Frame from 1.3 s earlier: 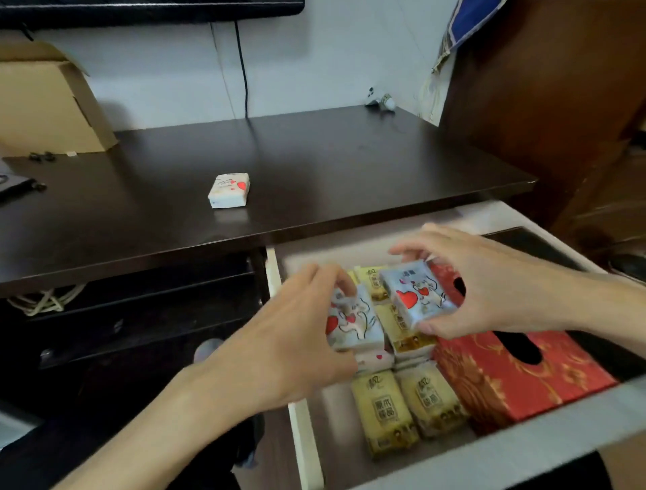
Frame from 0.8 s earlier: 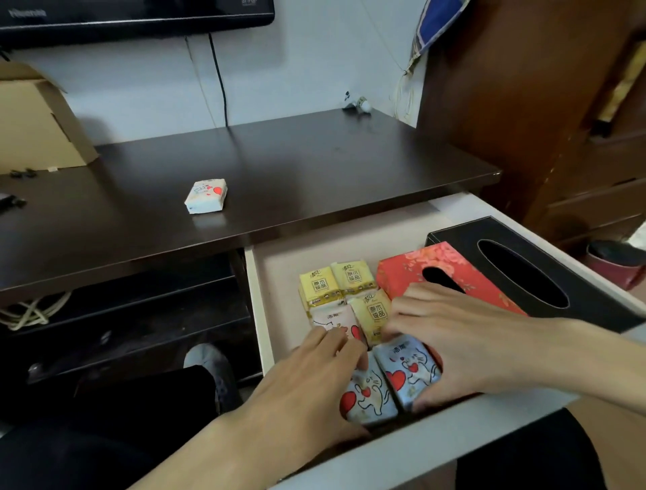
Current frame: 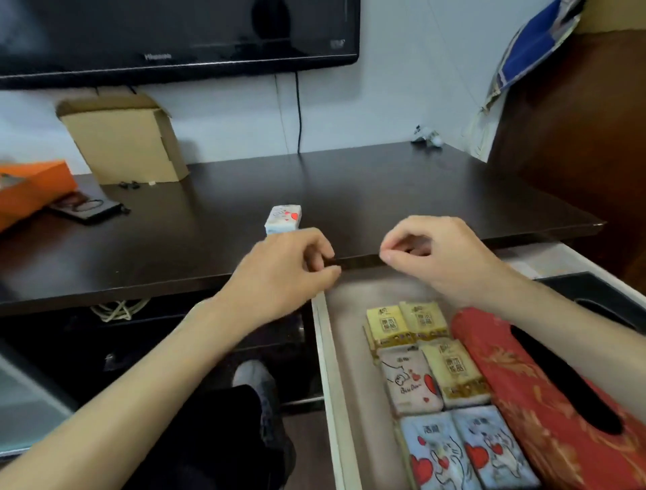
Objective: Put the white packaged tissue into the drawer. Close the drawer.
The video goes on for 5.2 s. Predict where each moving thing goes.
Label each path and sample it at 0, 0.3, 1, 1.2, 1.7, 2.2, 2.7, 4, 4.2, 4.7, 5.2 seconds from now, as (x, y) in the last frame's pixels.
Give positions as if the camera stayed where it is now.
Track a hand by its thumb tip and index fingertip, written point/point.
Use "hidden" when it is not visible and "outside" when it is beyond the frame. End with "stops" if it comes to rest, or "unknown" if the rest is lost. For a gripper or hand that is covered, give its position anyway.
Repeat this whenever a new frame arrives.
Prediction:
white tissue pack with red hearts: (284, 218) (285, 215) (354, 237) (397, 249) (426, 314) (432, 317) (432, 317) hidden hidden hidden hidden
dark drawer with silver handle: (485, 394) (485, 394) (485, 394) (485, 394) (485, 394) (485, 394) (543, 411) (462, 312) (456, 313) (431, 286) (422, 307)
left hand: (341, 270)/(331, 262) (299, 230)/(278, 192) (355, 260)/(344, 206) (388, 272)/(379, 207) (390, 341)/(394, 302) outside/(437, 451) outside (340, 369)/(318, 321) (364, 369)/(308, 321) (372, 319)/(326, 284) (366, 309)/(353, 278)
right hand: (384, 255)/(383, 257) (347, 223)/(341, 209) (366, 265)/(357, 211) (398, 279)/(388, 229) (443, 339)/(418, 298) (497, 345)/(469, 309) outside/(603, 440) (543, 322)/(604, 291) (510, 311)/(587, 295) (467, 266)/(530, 255) (474, 286)/(472, 272)

